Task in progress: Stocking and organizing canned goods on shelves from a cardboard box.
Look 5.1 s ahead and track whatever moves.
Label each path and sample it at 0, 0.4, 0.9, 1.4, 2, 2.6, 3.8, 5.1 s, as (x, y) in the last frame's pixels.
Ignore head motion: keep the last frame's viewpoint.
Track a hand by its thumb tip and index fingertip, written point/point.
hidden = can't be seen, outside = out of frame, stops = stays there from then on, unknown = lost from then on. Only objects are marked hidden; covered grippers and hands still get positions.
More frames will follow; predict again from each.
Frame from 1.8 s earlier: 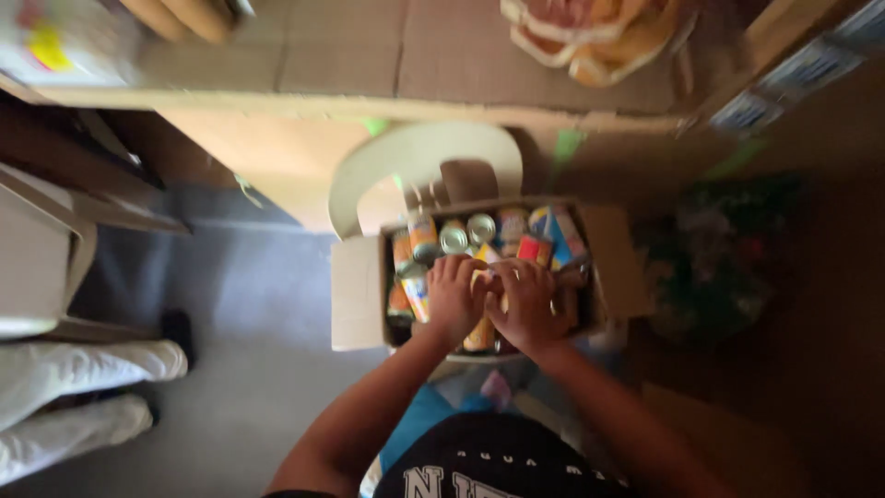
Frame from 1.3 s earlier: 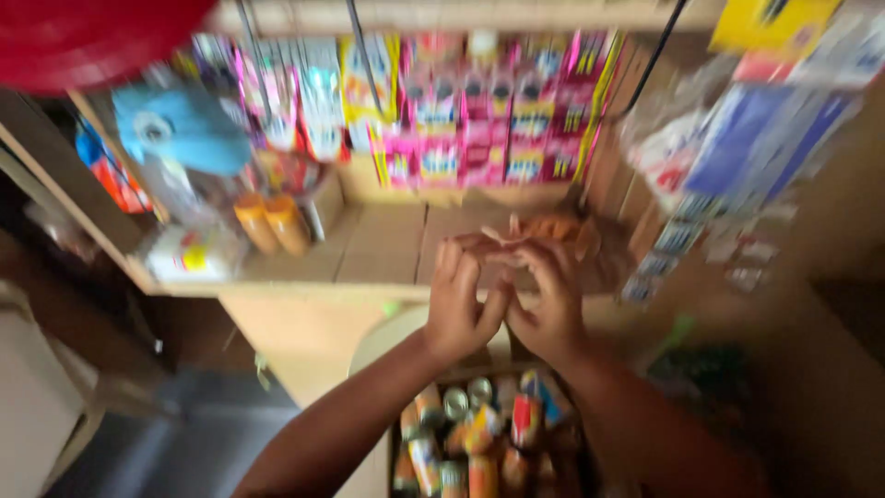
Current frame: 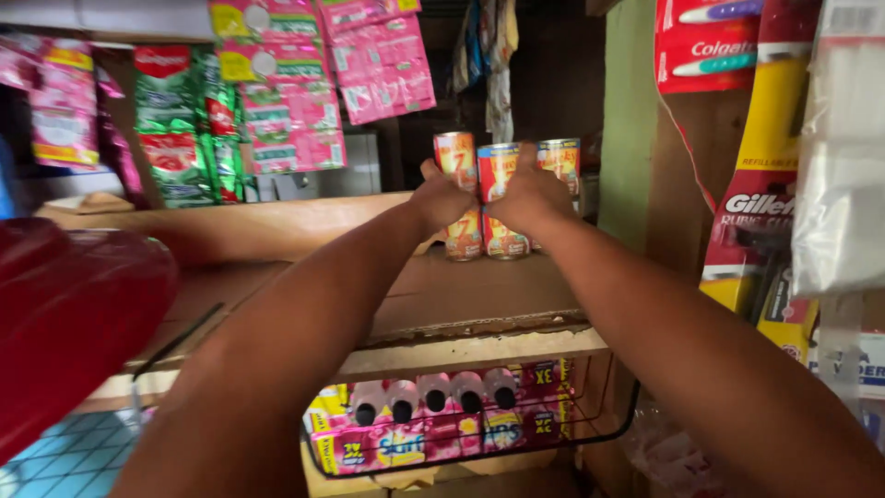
stacked pair of slim orange Lucky 7 cans: (459, 194) (454, 200) (453, 203) (456, 211) (458, 212) (453, 208) outside outside
stacked pair of wide red and blue Lucky 7 cans: (502, 199) (500, 204) (499, 207) (500, 214) (500, 217) (498, 211) (636, 453) outside
left hand: (478, 205)/(436, 174) (482, 200)/(436, 189) (479, 203)/(450, 191) (481, 212)/(465, 217) (486, 216)/(469, 222) (480, 213)/(465, 221) outside/(566, 433) outside
right hand: (490, 213)/(531, 147) (492, 210)/(540, 164) (491, 214)/(517, 200) (497, 220)/(511, 208) (482, 231)/(524, 197) (482, 225)/(515, 189) outside/(616, 441) outside

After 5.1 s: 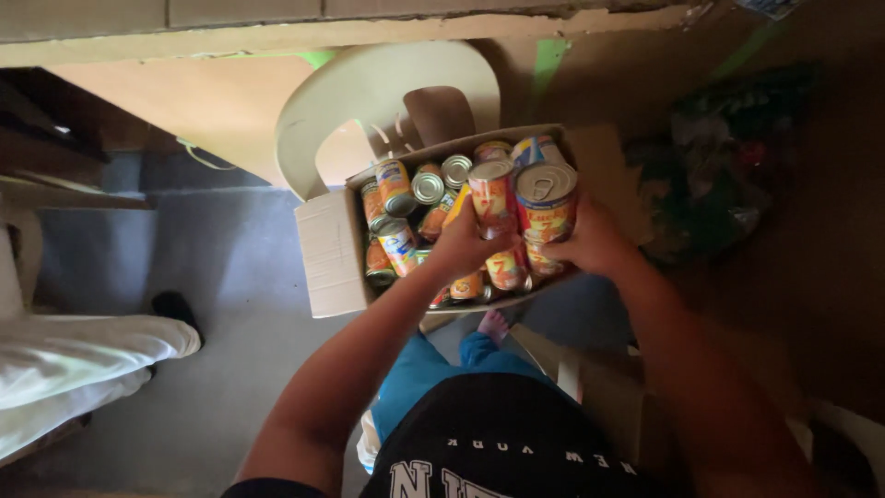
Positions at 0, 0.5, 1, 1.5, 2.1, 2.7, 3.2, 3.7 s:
stacked pair of slim orange Lucky 7 cans: (496, 219) (517, 214) (411, 195) (438, 177) (441, 186) (436, 184) (429, 181) (429, 181)
stacked pair of wide red and blue Lucky 7 cans: (546, 219) (563, 215) (523, 225) (486, 219) (482, 226) (484, 197) hidden hidden
left hand: (516, 242)/(493, 196) (538, 233)/(507, 206) (434, 211)/(407, 184) (447, 208)/(419, 174) (442, 211)/(422, 176) (477, 174)/(471, 121) unknown
right hand: (542, 251)/(563, 187) (547, 239)/(568, 192) (511, 247)/(549, 201) (481, 245)/(489, 193) (478, 255)/(472, 193) (467, 219)/(490, 131) unknown

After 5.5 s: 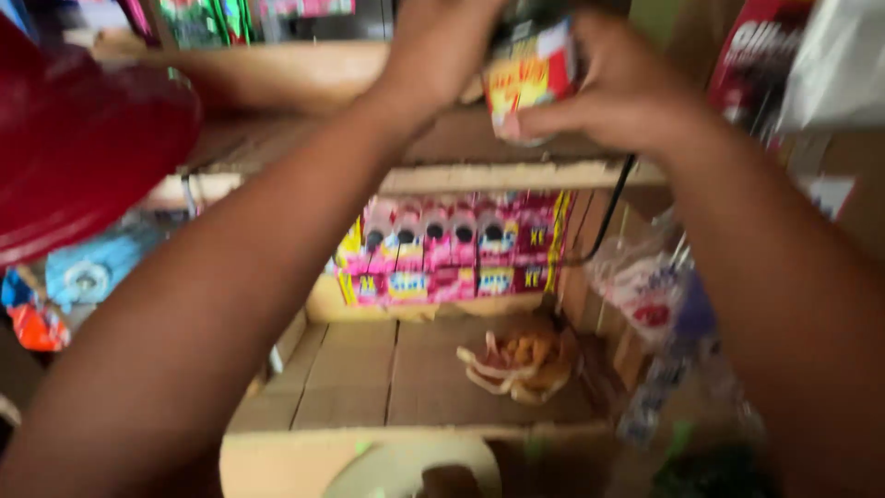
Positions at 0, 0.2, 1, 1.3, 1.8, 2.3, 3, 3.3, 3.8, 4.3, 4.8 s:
short Lucky 7 can with dark band: (530, 80) (504, 154) outside outside outside outside outside outside outside stops
orange cloth: (520, 364) (520, 364) (520, 364) (520, 364) (520, 364) (520, 364) (520, 364) (520, 364) (520, 364) (520, 364) (480, 343)
left hand: outside/(475, 6) (431, 104)/(455, 132) outside outside outside outside outside outside outside outside/(407, 493) outside/(408, 474)
right hand: (513, 136)/(521, 71) (486, 204)/(501, 137) outside outside outside outside outside outside outside (497, 383)/(514, 368) (482, 363)/(497, 344)

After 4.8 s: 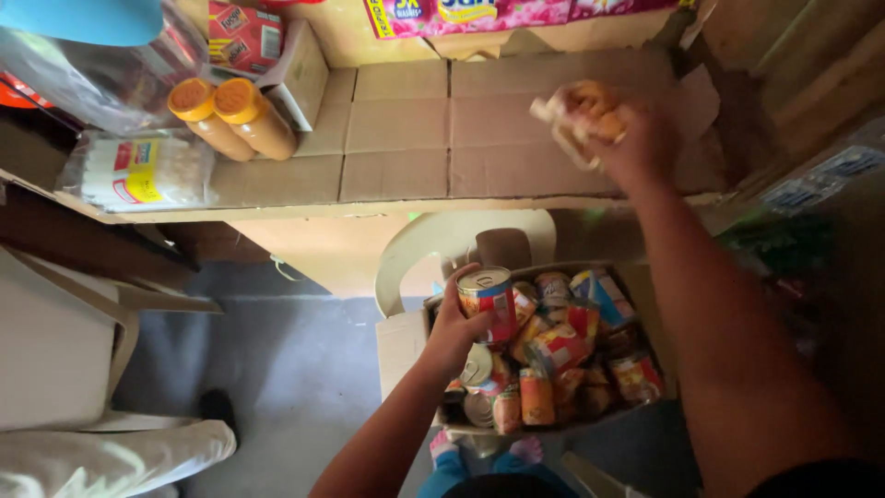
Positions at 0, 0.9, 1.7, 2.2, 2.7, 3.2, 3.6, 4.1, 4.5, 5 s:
short Lucky 7 can with blue band: (488, 303) hidden (412, 358) (423, 376) (439, 391) (436, 368) (435, 354) (424, 334) (450, 308) (556, 173)
orange cloth: (584, 120) (464, 271) (506, 316) (514, 340) (543, 312) (466, 340) (510, 327) (460, 357) (476, 371) (476, 371)
left hand: (494, 321)/(479, 270) (496, 318)/(486, 288) (454, 329)/(465, 280) (460, 319)/(454, 281) (503, 377)/(478, 297) (437, 295)/(480, 297) (439, 317)/(441, 288) (449, 301)/(439, 276) (478, 290)/(461, 241) (558, 179)/(533, 118)
right hand: (582, 148)/(610, 123) (465, 305)/(472, 281) (522, 305)/(498, 283) (498, 330)/(493, 299) (536, 303)/(514, 300) (501, 323)/(494, 309) (495, 318)/(497, 296) (464, 382)/(464, 337) (509, 316)/(522, 262) (539, 203)/(570, 153)

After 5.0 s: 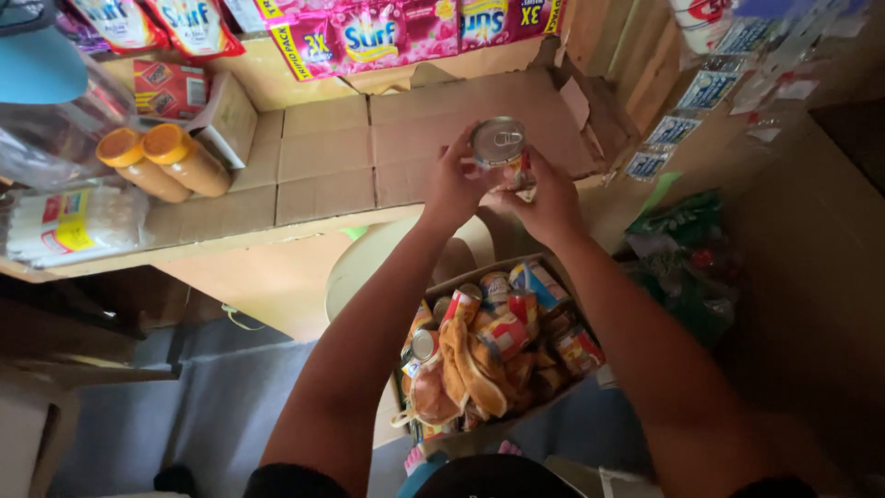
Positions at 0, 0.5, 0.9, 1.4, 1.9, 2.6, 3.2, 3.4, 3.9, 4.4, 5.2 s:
short Lucky 7 can with blue band: (501, 152) (513, 118) (504, 142) stops
short Lucky 7 can with dark band: hidden hidden hidden hidden hidden (421, 361) (453, 348) (444, 341) (421, 324) (428, 330) (414, 306)
orange cloth: (463, 371) (463, 371) (463, 371) (443, 395) (437, 327) (446, 342) (437, 307) (410, 323) (413, 308) (417, 307) (432, 318)
left hand: (507, 173)/(476, 124) (506, 153)/(485, 117) (471, 232)/(469, 218) (438, 391)/(420, 354) (449, 336)/(445, 316) (445, 391)/(415, 336) (466, 365)/(445, 319) (443, 334)/(403, 279) (450, 342)/(421, 288) (449, 340)/(429, 302) (408, 302)/(405, 273)
right hand: (494, 196)/(513, 148) (500, 161)/(524, 131) (495, 253)/(514, 217) (452, 385)/(442, 359) (432, 339)/(438, 292) (444, 337)/(438, 324) (437, 315)/(432, 290) (432, 352)/(415, 316) (427, 338)/(415, 317) (429, 324)/(424, 300) (443, 292)/(424, 260)

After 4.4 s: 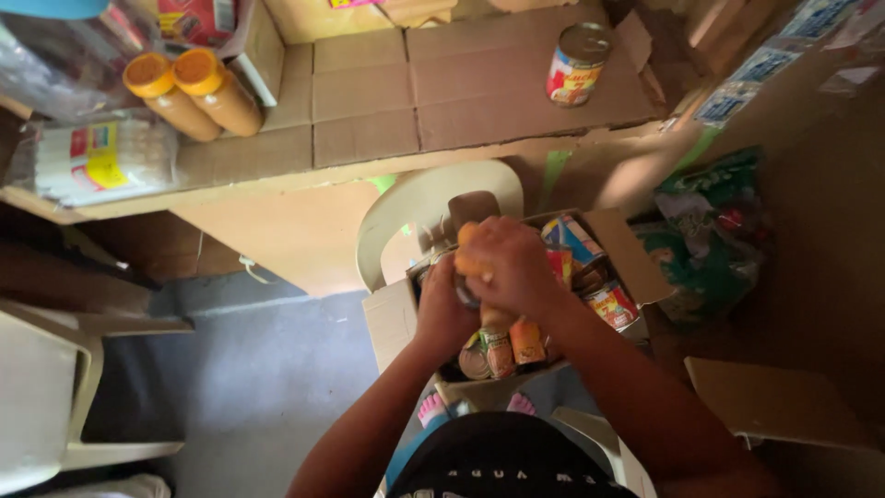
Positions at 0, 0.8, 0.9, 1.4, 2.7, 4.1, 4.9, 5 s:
short Lucky 7 can with blue band: (577, 65) (577, 65) (577, 65) (577, 65) (577, 65) (553, 94) (565, 105) (567, 101)
short Lucky 7 can with dark band: (469, 286) (461, 261) (475, 267) (425, 261) (607, 136) (564, 34) (578, 41) (581, 41)
orange cloth: (477, 260) (508, 268) (517, 275) (481, 301) (529, 338) stops
left hand: (490, 296)/(469, 259) (457, 257)/(448, 229) (491, 273)/(457, 234) (410, 247)/(417, 238) (560, 127)/(546, 83) (560, 115)/(528, 77) (572, 121)/(545, 83) (570, 121)/(545, 83)
right hand: (474, 280)/(468, 256) (492, 246)/(469, 214) (496, 240)/(474, 217) (473, 307)/(467, 297) (580, 171)/(608, 127) (554, 75)/outside (564, 85)/(603, 10) (564, 85)/(604, 13)

